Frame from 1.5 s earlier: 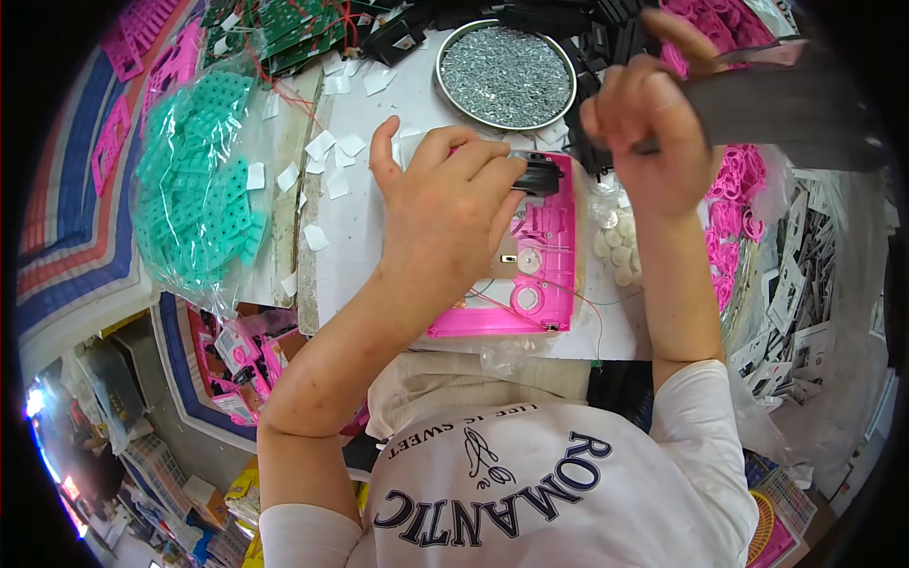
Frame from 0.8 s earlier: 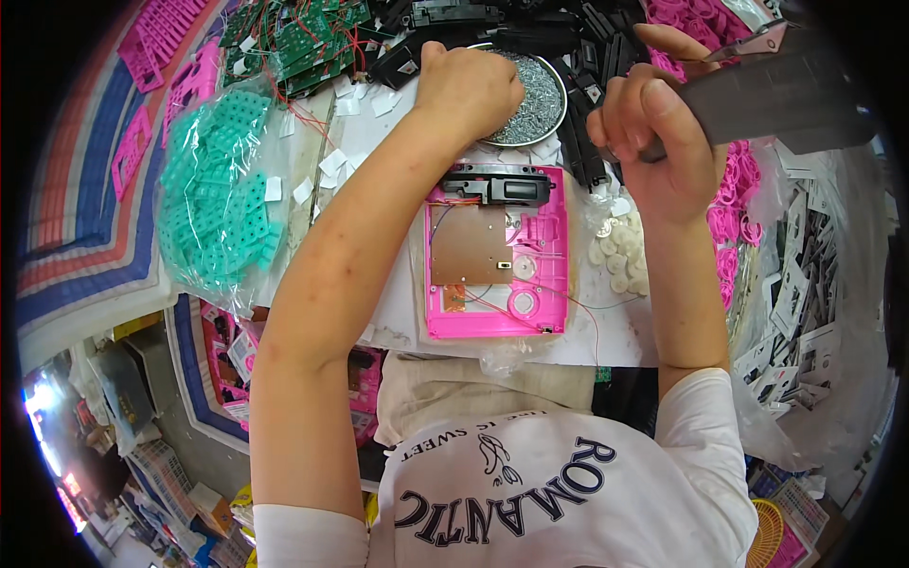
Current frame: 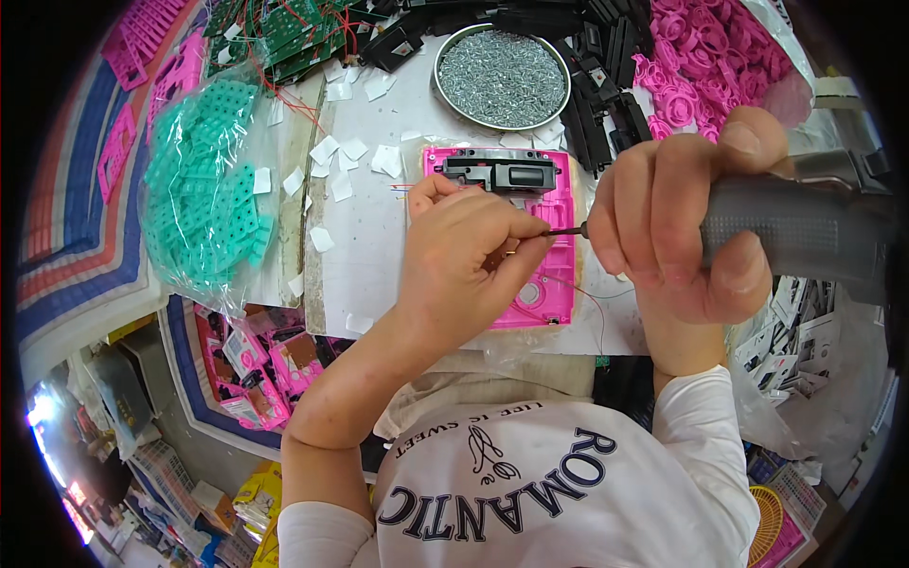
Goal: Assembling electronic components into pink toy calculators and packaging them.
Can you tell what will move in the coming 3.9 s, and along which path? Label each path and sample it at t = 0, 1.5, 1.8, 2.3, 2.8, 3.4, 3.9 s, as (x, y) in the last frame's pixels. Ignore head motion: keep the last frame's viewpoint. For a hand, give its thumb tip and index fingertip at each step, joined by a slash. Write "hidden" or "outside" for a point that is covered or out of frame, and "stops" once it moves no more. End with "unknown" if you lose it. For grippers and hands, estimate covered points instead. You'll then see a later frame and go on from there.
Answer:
pink toy casing with circuit board and black module: (508, 244) (263, 431) hidden hidden hidden hidden hidden
dark gray electric screwdriver: (767, 227) (802, 98) stops
round pink plastic knob: hidden (655, 132) (675, 177) (529, 250) (529, 253) (533, 254) (513, 257)
pink front panel with keypad grid: (176, 74) (176, 74) (176, 74) (176, 74) (176, 74) (176, 74) (76, 175)
left hand: (539, 249)/(538, 240) (235, 418)/(214, 400) (389, 387)/(383, 359) (506, 338)/(514, 282) (228, 207)/(246, 156) (177, 87)/(160, 103) (64, 172)/(59, 175)
right hand: (740, 257)/(741, 103) (678, 133)/(687, 140) (687, 174)/(692, 172) (549, 255)/(554, 235) (551, 292)/(543, 264) (551, 286)/(543, 264) (558, 307)/(554, 285)

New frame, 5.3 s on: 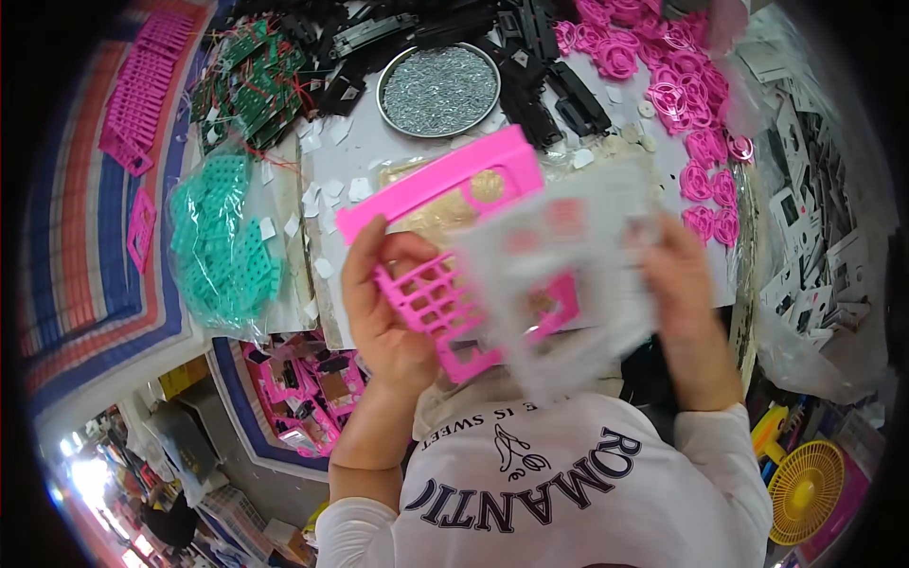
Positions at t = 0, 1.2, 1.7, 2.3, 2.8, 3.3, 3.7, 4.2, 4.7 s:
pink front panel with keypad grid: (452, 248) (448, 232) (444, 234) (446, 230) (440, 236) (396, 240) (399, 234) (398, 227) (417, 217)
white printed faceplate: (561, 277) (424, 273) (427, 282) (427, 273) (433, 273) (397, 270) (400, 262) (397, 256) (417, 238)
left hand: (414, 308)/(346, 217) (463, 314)/(332, 249) (436, 320)/(339, 256) (435, 305)/(338, 251) (409, 296)/(331, 242) (293, 279)/(319, 240) (295, 273)/(327, 234) (306, 259)/(346, 245) (305, 202)/(348, 216)
right hand: (644, 246)/(628, 193) (485, 286)/(494, 198) (482, 299)/(489, 199) (484, 293)/(486, 197) (486, 281)/(471, 202) (508, 330)/(480, 255) (516, 324)/(488, 247) (507, 325)/(493, 251) (517, 306)/(513, 235)

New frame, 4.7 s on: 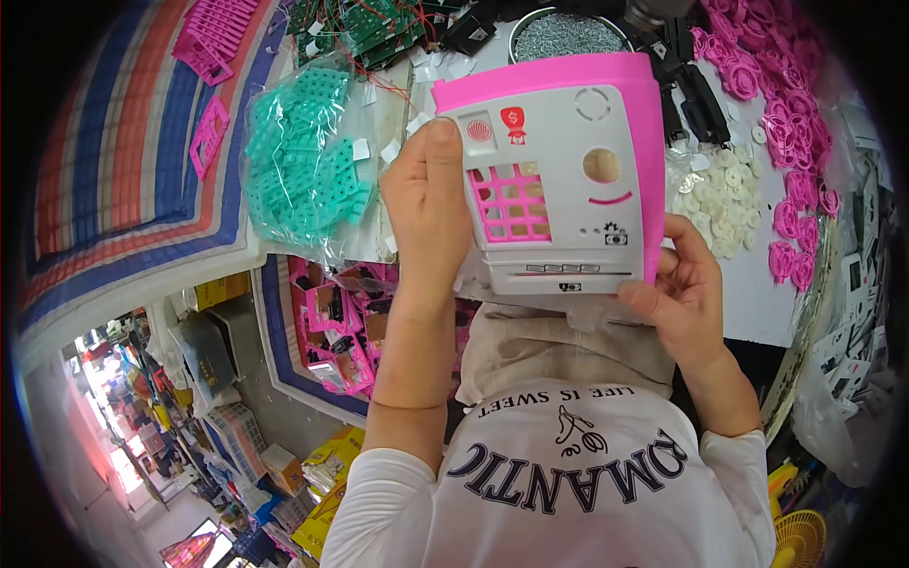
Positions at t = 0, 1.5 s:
pink front panel with keypad grid: (551, 170) (554, 139)
white printed faceplate: (544, 192) (549, 174)
left hand: (434, 121)/(473, 150) (422, 149)/(454, 108)
right hand: (622, 288)/(631, 217) (639, 255)/(623, 151)

